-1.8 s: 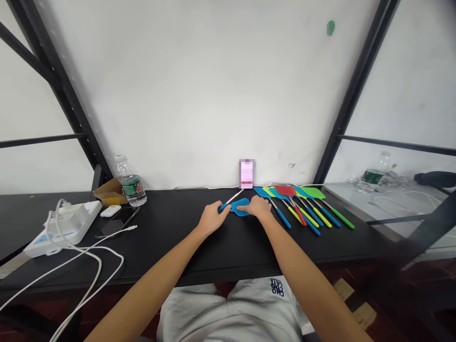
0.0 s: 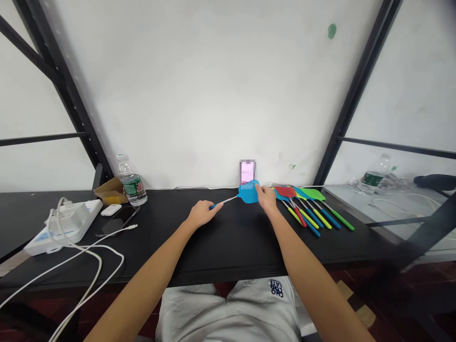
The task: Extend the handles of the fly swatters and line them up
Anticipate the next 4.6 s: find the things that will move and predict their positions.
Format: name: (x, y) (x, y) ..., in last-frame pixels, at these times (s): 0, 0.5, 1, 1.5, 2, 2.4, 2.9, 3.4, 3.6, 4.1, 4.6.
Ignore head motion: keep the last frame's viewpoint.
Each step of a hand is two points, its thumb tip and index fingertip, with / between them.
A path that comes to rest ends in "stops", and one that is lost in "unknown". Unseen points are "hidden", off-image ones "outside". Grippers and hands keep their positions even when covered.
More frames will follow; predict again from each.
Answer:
right hand: (257, 184)/(260, 195) (257, 184)/(259, 195) (258, 184)/(260, 195) (258, 183)/(260, 194) (258, 182)/(259, 193) (257, 183)/(260, 194) (248, 188)/(252, 194) (247, 194)/(247, 192) (245, 195)/(246, 193) (245, 196)/(245, 194) (249, 187)/(250, 192)

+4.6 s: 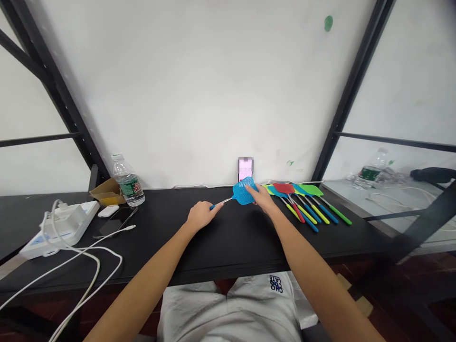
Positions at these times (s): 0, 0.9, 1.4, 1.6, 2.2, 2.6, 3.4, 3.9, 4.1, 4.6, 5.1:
blue fly swatter head: (244, 191) (257, 174) (258, 172) (262, 171) (276, 170) (283, 173) (290, 177) (296, 178) (296, 178) (297, 176) (292, 178)
telescopic metal swatter rod: (227, 200) (236, 196) (237, 195) (239, 195) (244, 195) (247, 195) stops
blue swatter handle grip: (212, 208) (226, 207) (223, 213) (225, 211) (228, 206) (226, 207) (219, 210) stops
left hand: (222, 204)/(211, 216) (233, 202)/(228, 213) (232, 199)/(227, 212) (234, 200)/(227, 212) (232, 206)/(223, 216) (230, 208)/(220, 217) (224, 212)/(213, 219) (220, 212)/(210, 219) (220, 212)/(208, 220) (223, 210)/(211, 221) (223, 209)/(214, 218)
right hand: (247, 185)/(248, 189) (240, 185)/(240, 190) (242, 183)/(242, 188) (245, 180)/(247, 187) (260, 175)/(260, 183) unknown

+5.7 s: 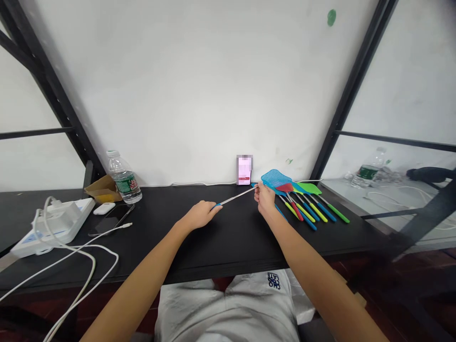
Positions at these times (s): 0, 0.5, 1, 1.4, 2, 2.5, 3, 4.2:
blue fly swatter head: (276, 179) (271, 179) (269, 178) (269, 177) (264, 179) (259, 178) (249, 186) (250, 196)
telescopic metal swatter rod: (239, 196) (237, 196) (236, 197) (237, 196) (235, 197) (234, 197) (225, 195) (225, 201)
right hand: (258, 181)/(256, 187) (252, 183)/(250, 188) (251, 182)/(250, 188) (250, 182)/(249, 188) (246, 184)/(244, 191) (241, 186)/(238, 192) (262, 178)/(259, 183) (247, 194)/(245, 191)

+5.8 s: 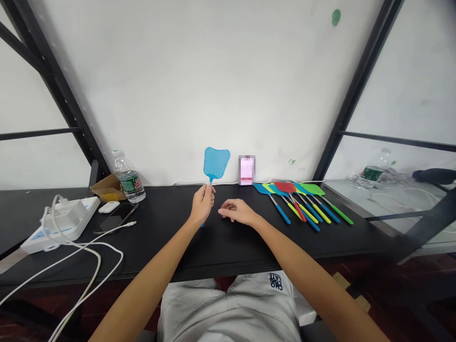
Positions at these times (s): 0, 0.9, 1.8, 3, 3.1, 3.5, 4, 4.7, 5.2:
blue fly swatter head: (216, 162) (273, 131) (293, 183) (293, 183) (294, 183) (292, 183) (287, 152) (214, 197) (187, 209)
telescopic metal swatter rod: (209, 191) (279, 159) (307, 195) (307, 195) (307, 195) (307, 195) (302, 173) (236, 201) (221, 204)
blue swatter handle grip: (203, 219) (282, 182) (317, 202) (317, 203) (317, 203) (317, 202) (313, 190) (254, 203) (235, 203)
left hand: (211, 185)/(214, 194) (223, 205)/(228, 202) (220, 211)/(226, 207) (220, 212)/(226, 210) (220, 212)/(226, 210) (220, 213)/(226, 211) (220, 213)/(226, 211) (218, 196)/(214, 185) (224, 206)/(221, 209)
right hand: (220, 213)/(222, 213) (280, 179)/(277, 186) (313, 203)/(317, 203) (313, 204)/(315, 205) (312, 204)/(315, 204) (316, 204)/(318, 203) (310, 190)/(311, 188) (255, 205)/(254, 202) (237, 203)/(241, 205)

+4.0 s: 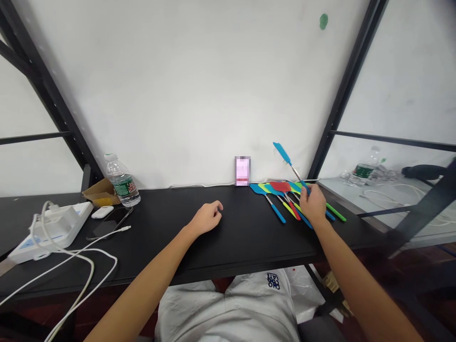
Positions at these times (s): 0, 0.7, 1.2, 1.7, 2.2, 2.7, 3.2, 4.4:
blue fly swatter head: (281, 152) (210, 199) (184, 211) (188, 217) (185, 223) stops
telescopic metal swatter rod: (296, 173) (233, 202) (218, 205) (219, 208) (218, 210) stops
blue swatter handle grip: (307, 189) (251, 204) (232, 204) (235, 204) stops
left hand: (216, 214)/(223, 212) (214, 197)/(210, 187) (220, 207)/(218, 210) (224, 209)/(220, 213) (226, 210)/(221, 212) (228, 209)/(221, 216) stops
right hand: (304, 189)/(306, 187) (252, 205)/(250, 202) (233, 204)/(237, 206) (241, 193)/(251, 204) (240, 194)/(248, 205) (241, 195)/(245, 205) (242, 196)/(244, 205) (240, 196)/(250, 204)

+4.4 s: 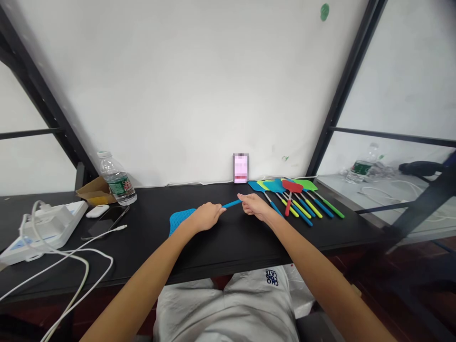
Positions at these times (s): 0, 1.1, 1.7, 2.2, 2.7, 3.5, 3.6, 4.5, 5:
telescopic metal swatter rod: (216, 210) (216, 211) (215, 211) (216, 210) (216, 212) (216, 210) (216, 211) (224, 205) (224, 205)
blue swatter handle grip: (232, 204) (232, 205) (231, 204) (231, 203) (233, 206) (232, 204) (232, 205) (251, 191) (242, 201)
right hand: (237, 194)/(248, 202) (237, 194)/(248, 205) (238, 195)/(245, 205) (239, 198)/(241, 202) (238, 195)/(247, 207) (238, 195)/(242, 203) (237, 196)/(242, 206) (252, 192)/(254, 192) (246, 204)/(248, 201)

